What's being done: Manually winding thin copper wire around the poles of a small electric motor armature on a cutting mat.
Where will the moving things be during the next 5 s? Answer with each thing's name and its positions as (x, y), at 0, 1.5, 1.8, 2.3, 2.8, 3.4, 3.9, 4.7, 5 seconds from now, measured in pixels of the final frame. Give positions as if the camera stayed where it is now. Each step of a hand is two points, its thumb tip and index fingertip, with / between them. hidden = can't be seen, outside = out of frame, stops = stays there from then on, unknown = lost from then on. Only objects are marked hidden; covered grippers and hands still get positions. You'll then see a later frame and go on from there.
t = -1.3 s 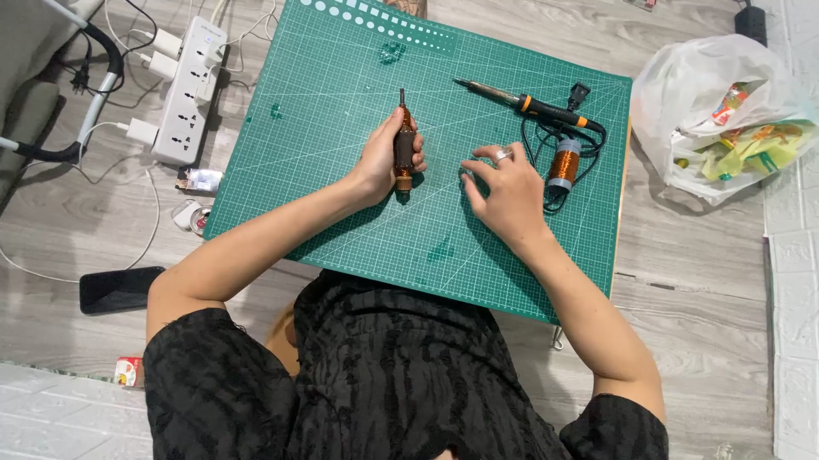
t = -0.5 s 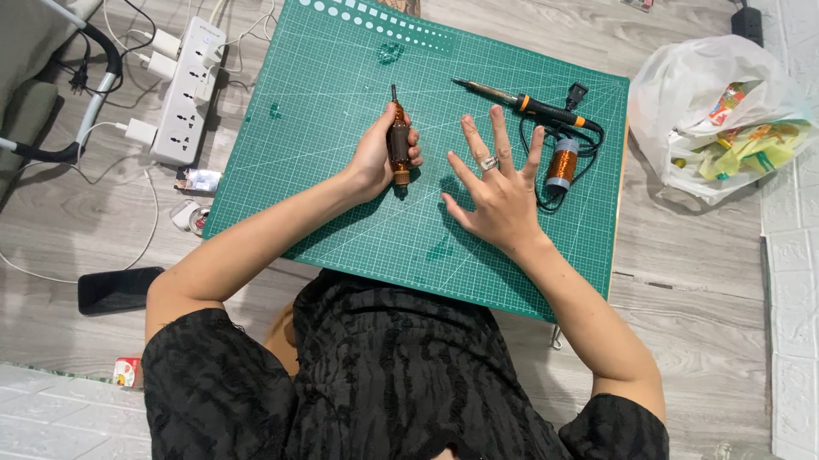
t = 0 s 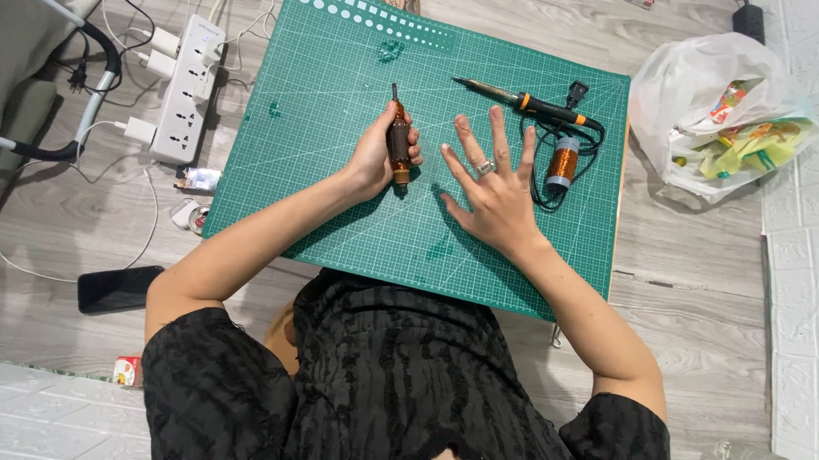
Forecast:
right hand: (447, 189)/(442, 146) (452, 183)/(437, 155) (448, 183)/(431, 157) (437, 202)/(428, 178) (433, 204)/(418, 182) (441, 206)/(422, 189) (433, 212)/(425, 188) (447, 220)/(433, 206) (433, 204)/(431, 201)

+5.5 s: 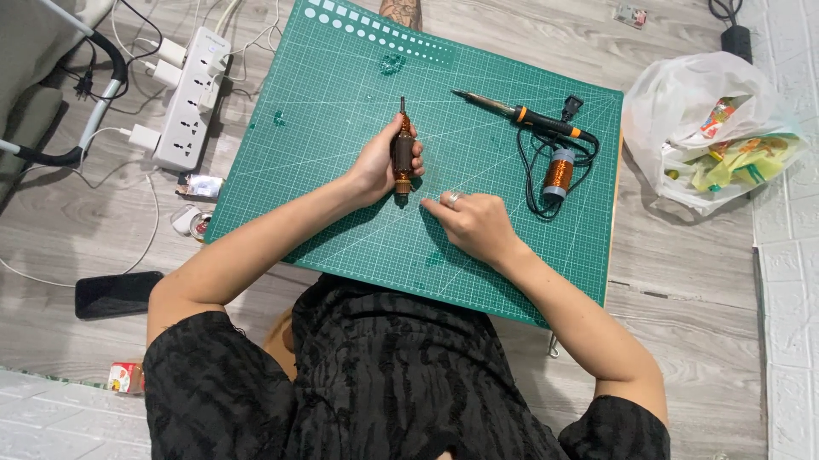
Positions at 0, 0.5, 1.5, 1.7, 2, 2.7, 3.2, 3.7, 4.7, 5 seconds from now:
copper-wound motor armature: (403, 153) (400, 153) (405, 157) (405, 158) (404, 156) (404, 156) (407, 156) (400, 152) (390, 143) (390, 145)
left hand: (394, 112)/(411, 133) (388, 112)/(405, 131) (400, 116)/(413, 136) (401, 117)/(415, 138) (400, 116)/(414, 136) (397, 114)/(413, 136) (397, 115)/(415, 134) (383, 112)/(402, 130) (371, 105)/(391, 123) (375, 107)/(394, 125)
right hand: (435, 201)/(429, 205) (429, 211)/(418, 199) (479, 176)/(497, 186) (478, 175)/(493, 180) (465, 180)/(475, 179) (429, 189)/(428, 188) (424, 196)/(426, 199) (409, 218)/(409, 219) (501, 174)/(483, 169) (479, 181)/(470, 172)

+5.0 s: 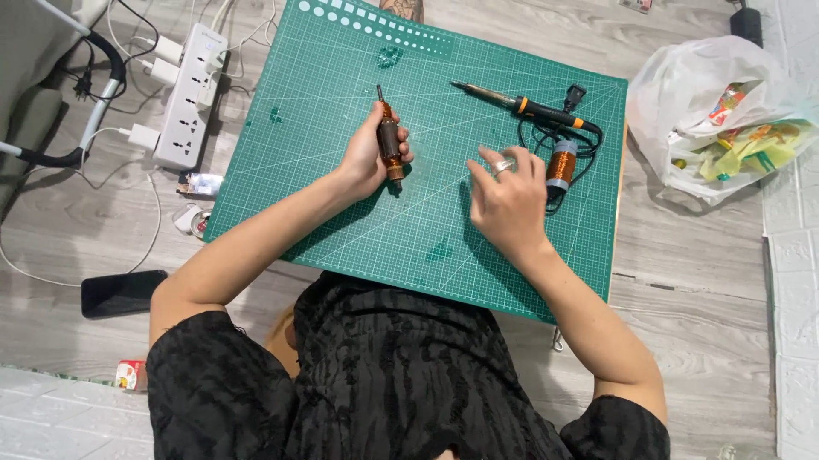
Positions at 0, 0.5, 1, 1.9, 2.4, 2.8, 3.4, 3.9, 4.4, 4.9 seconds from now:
copper-wound motor armature: (388, 139) (406, 156) (400, 148) stops
left hand: (371, 100)/(391, 119) (396, 110)/(415, 134) (382, 107)/(402, 126) (395, 108)/(411, 131) (394, 109)/(411, 130) (393, 110)/(411, 131) (383, 108)/(403, 127) (373, 109)/(394, 126) (386, 110)/(403, 131) (389, 109)/(406, 131)
right hand: (479, 174)/(469, 165) (427, 189)/(427, 186) (414, 210)/(409, 214) (506, 164)/(500, 165) (459, 179)/(461, 170) (424, 194)/(422, 190) (409, 223)/(398, 221) (405, 236)/(383, 239) (493, 177)/(515, 203) (474, 169)/(481, 172)

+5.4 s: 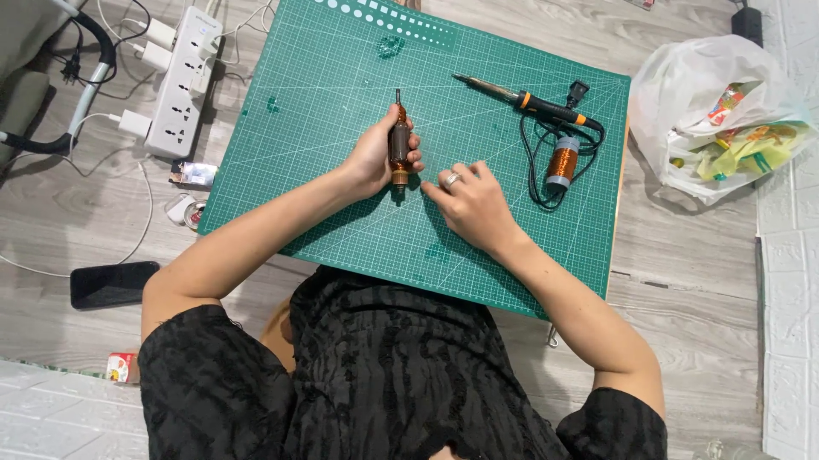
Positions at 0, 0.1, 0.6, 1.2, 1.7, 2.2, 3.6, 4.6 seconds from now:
right hand: (435, 184)/(427, 184) (424, 198)/(413, 200) (521, 173)/(503, 177) (515, 148)/(509, 149) (421, 197)/(422, 188) (416, 207)/(412, 204) (512, 159)/(512, 161) (415, 222)/(392, 219)

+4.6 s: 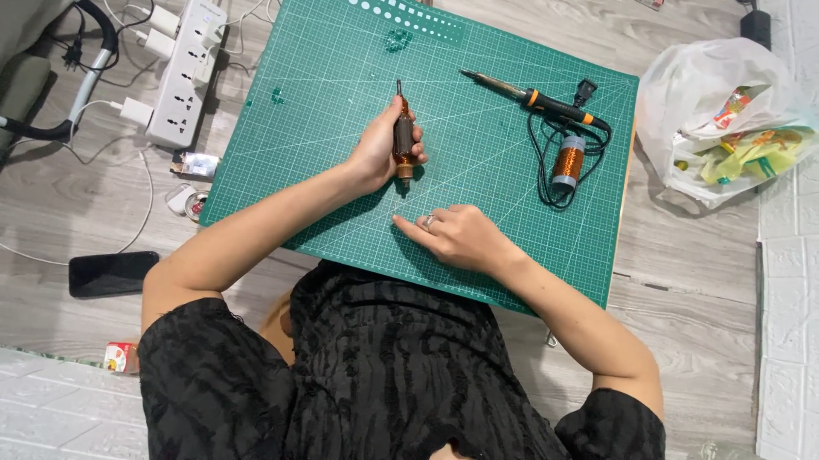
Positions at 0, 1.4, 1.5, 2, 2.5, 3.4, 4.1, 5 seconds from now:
right hand: (421, 220)/(398, 216) (530, 155)/(535, 197) (545, 158)/(545, 199) (575, 133)/(581, 167) (553, 138)/(567, 149) (445, 179)/(429, 177) (459, 201)/(427, 196) (470, 171)/(450, 149)

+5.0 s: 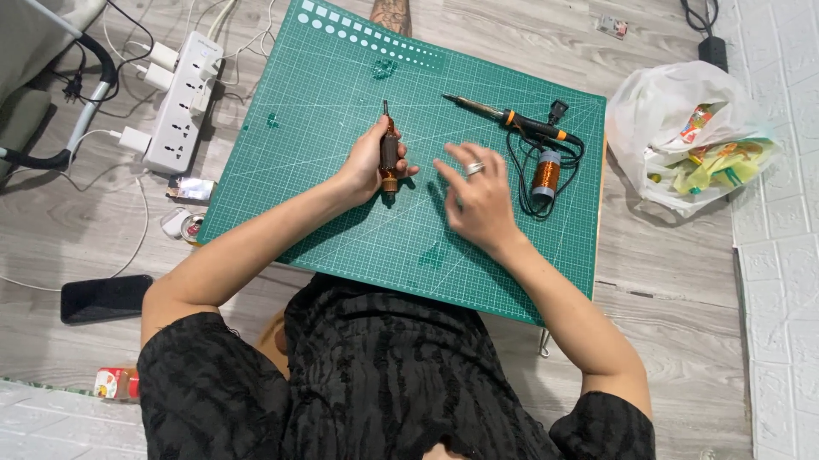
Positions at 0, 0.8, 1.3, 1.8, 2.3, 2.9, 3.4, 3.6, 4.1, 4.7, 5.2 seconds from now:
copper-wound motor armature: (389, 152) (389, 152) (381, 148) (343, 114) (323, 105) (396, 162) (412, 179) (416, 180) (410, 176) (418, 198) (414, 186)
left hand: (379, 115)/(394, 134) (377, 115)/(393, 133) (378, 113)/(391, 134) (340, 76)/(353, 97) (323, 63)/(336, 87) (416, 152)/(414, 171) (431, 177)/(426, 177) (433, 180)/(429, 175) (434, 184)/(431, 177) (439, 207)/(439, 188) (438, 191)/(442, 183)
right hand: (454, 183)/(434, 163) (398, 226)/(391, 232) (465, 183)/(462, 186) (534, 156)/(544, 162) (541, 151)/(561, 129) (455, 183)/(450, 185) (448, 180)/(446, 180) (444, 186)/(434, 189) (444, 189)/(435, 191) (452, 185)/(450, 188) (448, 189)/(441, 190)

